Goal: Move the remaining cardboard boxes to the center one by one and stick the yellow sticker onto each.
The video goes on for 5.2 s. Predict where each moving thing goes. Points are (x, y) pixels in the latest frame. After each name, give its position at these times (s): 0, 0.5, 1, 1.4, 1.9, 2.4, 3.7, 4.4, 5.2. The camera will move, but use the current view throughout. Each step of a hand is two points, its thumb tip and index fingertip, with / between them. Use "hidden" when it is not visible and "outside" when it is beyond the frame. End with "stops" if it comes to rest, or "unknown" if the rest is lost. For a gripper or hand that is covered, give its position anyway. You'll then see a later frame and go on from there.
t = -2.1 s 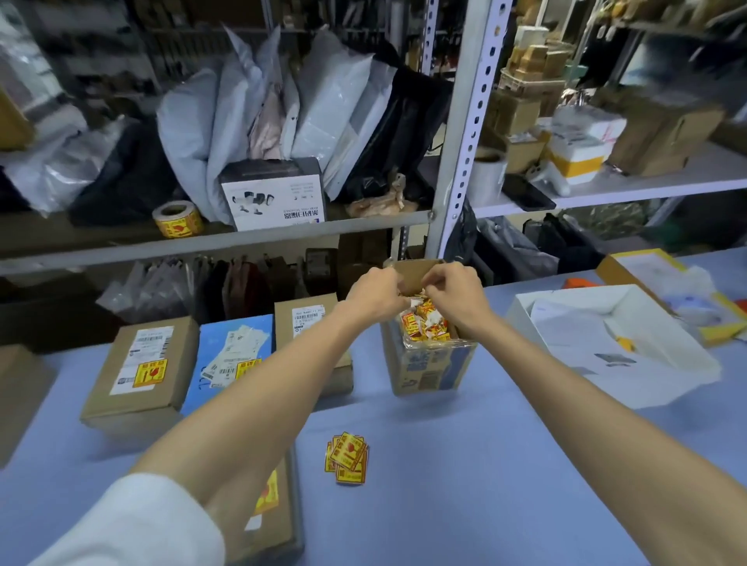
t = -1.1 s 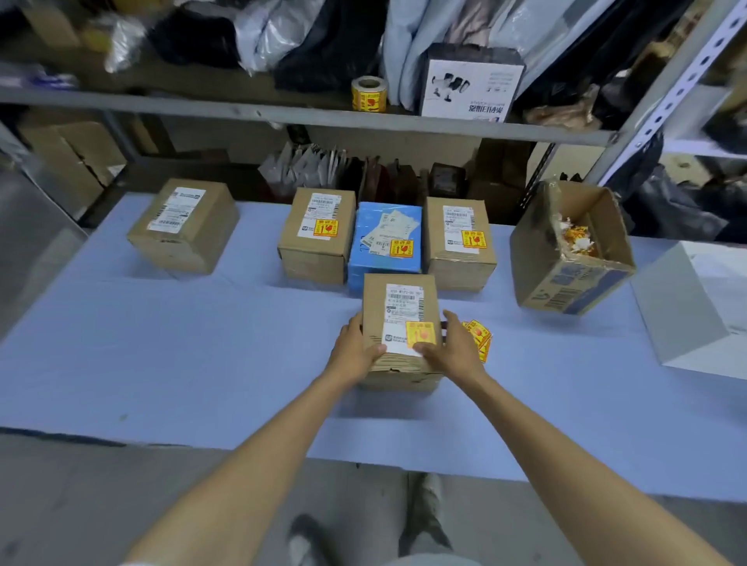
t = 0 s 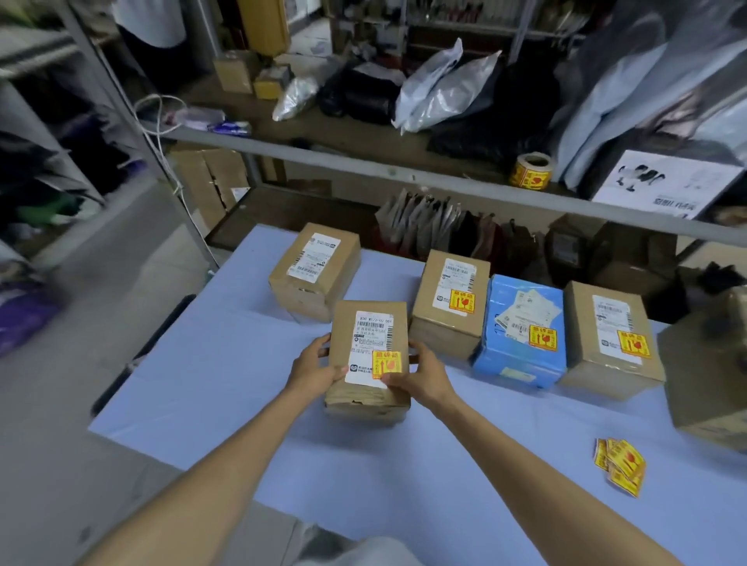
brown cardboard box with white shipping label: (369, 356) (376, 280) (382, 274) (383, 281) stops
brown cardboard box with white shipping label: (316, 270) (316, 270) (316, 270) (320, 265) (292, 306) (339, 399) (545, 445) (535, 440) (530, 440)
left hand: (348, 371)/(332, 335) (360, 288)/(354, 265) (361, 276)/(360, 254) (310, 261)/(305, 234) (267, 304)/(260, 285) (320, 416)/(305, 373) (534, 447)/(519, 408) (525, 444)/(501, 398) (522, 446)/(497, 400)
right hand: (382, 378)/(403, 343) (389, 292)/(396, 283) (392, 283)/(402, 276) (323, 273)/(341, 256) (291, 312)/(316, 285) (338, 423)/(368, 384) (589, 472)/(592, 446) (583, 467)/(584, 433) (619, 478)/(630, 477)

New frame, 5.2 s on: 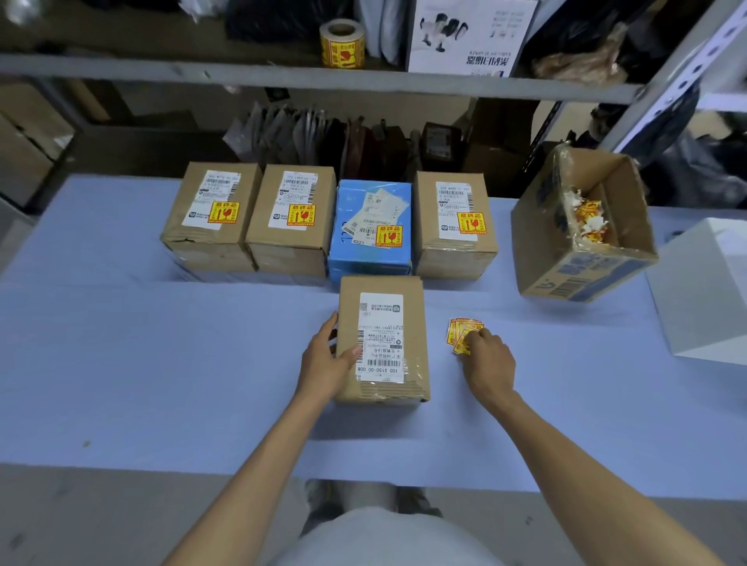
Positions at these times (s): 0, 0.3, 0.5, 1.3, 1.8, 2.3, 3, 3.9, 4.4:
yellow and red fragile sticker: hidden hidden (463, 344) (386, 308) (386, 289) (395, 263) (400, 280) (408, 279) (404, 270)
left hand: (357, 347)/(336, 310) (357, 347)/(337, 311) (358, 347)/(337, 310) (383, 294)/(378, 289) (373, 282)/(373, 281) (389, 278)/(385, 276) (384, 263)/(383, 265) (389, 284)/(393, 287) (384, 273)/(391, 280)
right hand: (462, 351)/(473, 347) (462, 351)/(471, 347) (458, 355)/(471, 346) (388, 308)/(387, 296) (394, 286)/(393, 281) (396, 267)/(396, 261) (403, 271)/(402, 262) (409, 265)/(410, 252) (403, 265)/(406, 256)

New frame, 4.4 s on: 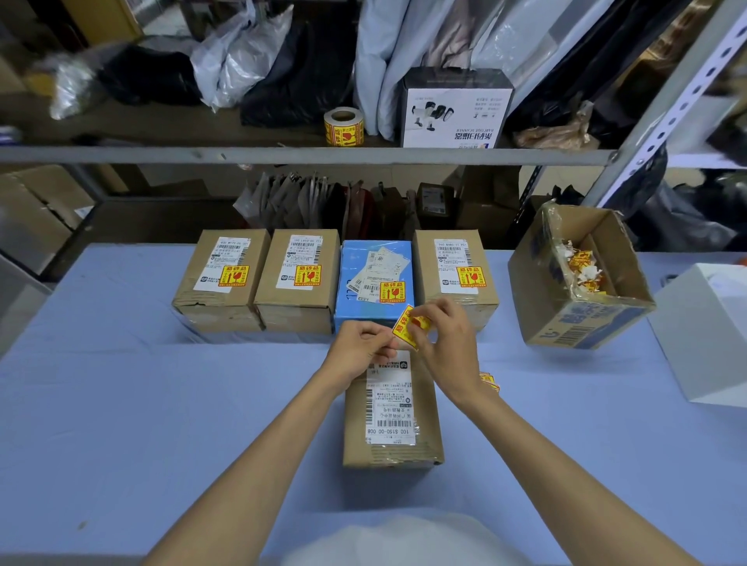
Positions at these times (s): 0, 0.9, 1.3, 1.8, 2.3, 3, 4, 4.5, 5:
yellow and red fragile sticker: (410, 328) (398, 341) (401, 344) (401, 347) (401, 350) (402, 350) (402, 341) (405, 341) (407, 332)
white sticker backing paper: hidden hidden hidden hidden (398, 351) (399, 351) (394, 343) (397, 340) (389, 322)
left hand: (390, 332)/(397, 338) (396, 331)/(401, 333) (397, 333)/(402, 335) (398, 333)/(403, 334) (400, 333)/(403, 335) (400, 331)/(404, 335) (397, 319)/(395, 330) (404, 322)/(396, 332) (400, 316)/(395, 319)
right hand: (409, 323)/(411, 315) (398, 330)/(396, 328) (404, 328)/(399, 334) (405, 330)/(400, 335) (403, 330)/(399, 336) (406, 329)/(402, 340) (406, 323)/(399, 332) (408, 322)/(400, 329) (416, 316)/(410, 324)

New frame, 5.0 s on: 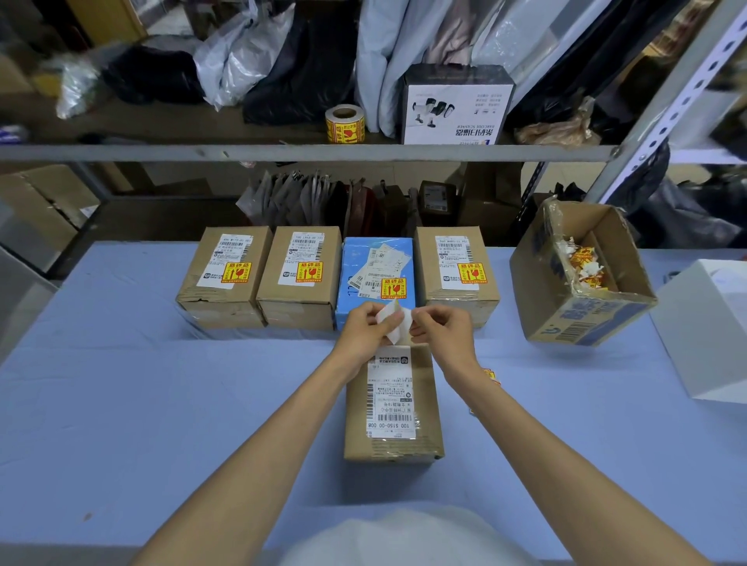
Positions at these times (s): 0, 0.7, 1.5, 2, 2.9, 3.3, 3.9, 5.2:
yellow and red fragile sticker: (407, 327) (401, 335) (394, 343) (393, 337) (400, 357) (407, 385) (410, 407) (408, 407)
white sticker backing paper: (390, 317) (369, 339) (370, 353) hidden hidden hidden hidden hidden
left hand: (400, 311)/(396, 314) (360, 323)/(376, 327) (363, 343)/(377, 325) (397, 346)/(395, 343) (393, 351)/(389, 356) (399, 378)/(382, 372) (402, 398)/(387, 400) (398, 406)/(394, 398)
right hand: (417, 311)/(410, 319) (423, 320)/(415, 327) (415, 329)/(406, 338) (408, 335)/(397, 339) (413, 351)/(416, 352) (416, 378)/(432, 367) (421, 402)/(435, 399) (417, 397)/(424, 396)

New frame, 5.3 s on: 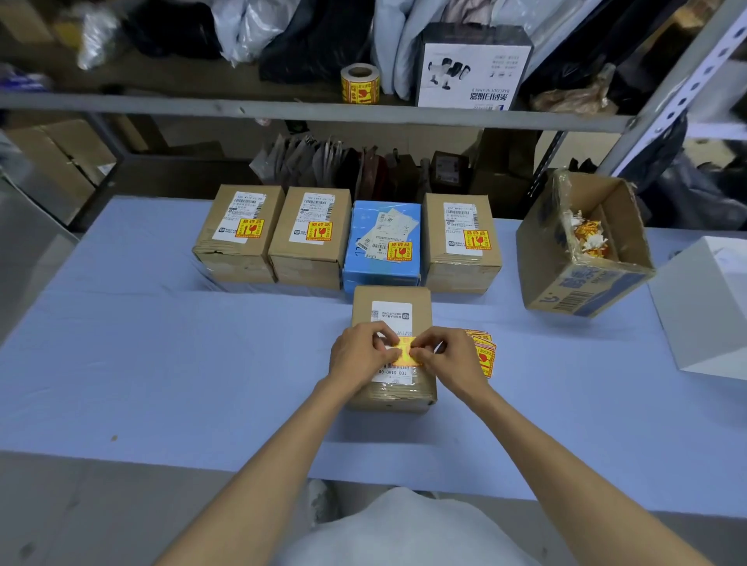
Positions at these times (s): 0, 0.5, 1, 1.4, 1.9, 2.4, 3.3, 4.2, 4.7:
white sticker backing paper: hidden hidden hidden hidden hidden (399, 269) (434, 287) (475, 284) (579, 247)
left hand: (399, 350)/(397, 345) (401, 359)/(397, 347) (398, 359)/(394, 350) (399, 357)/(394, 345) (371, 309)/(374, 296) (396, 262)/(403, 266) (432, 291)/(432, 288) (473, 286)/(471, 286) (576, 250)/(577, 248)
right hand: (412, 349)/(413, 348) (413, 352)/(410, 343) (416, 355)/(414, 345) (417, 355)/(416, 345) (423, 327)/(417, 323) (404, 282)/(401, 266) (441, 286)/(436, 281) (473, 285)/(474, 285) (580, 245)/(582, 245)

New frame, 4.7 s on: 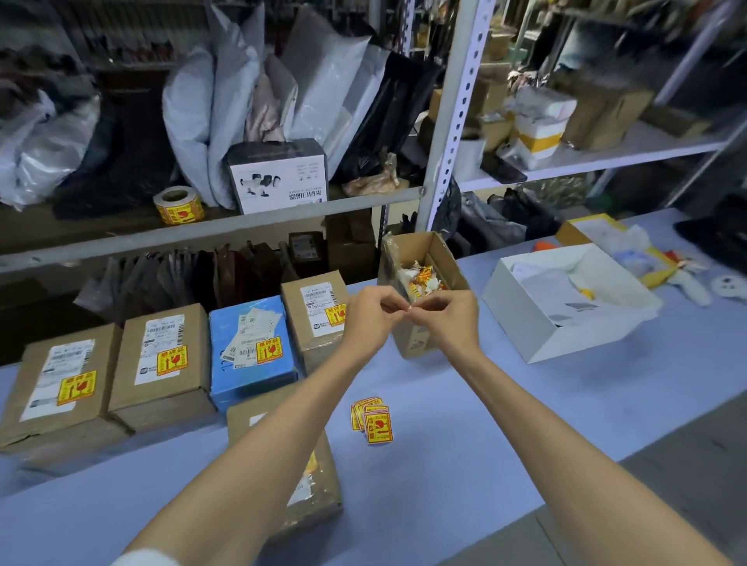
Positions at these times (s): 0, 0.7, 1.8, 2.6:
brown cardboard box with white shipping label: (292, 464) (292, 464) (287, 457) outside
yellow and red fragile sticker: (310, 462) hidden (300, 460) outside
white sticker backing paper: (410, 308) (440, 273) hidden hidden
left hand: (408, 312)/(409, 310) (431, 267)/(422, 257) (273, 493)/(239, 458) outside
right hand: (408, 308)/(410, 307) (448, 255)/(446, 255) (306, 489)/(317, 433) outside

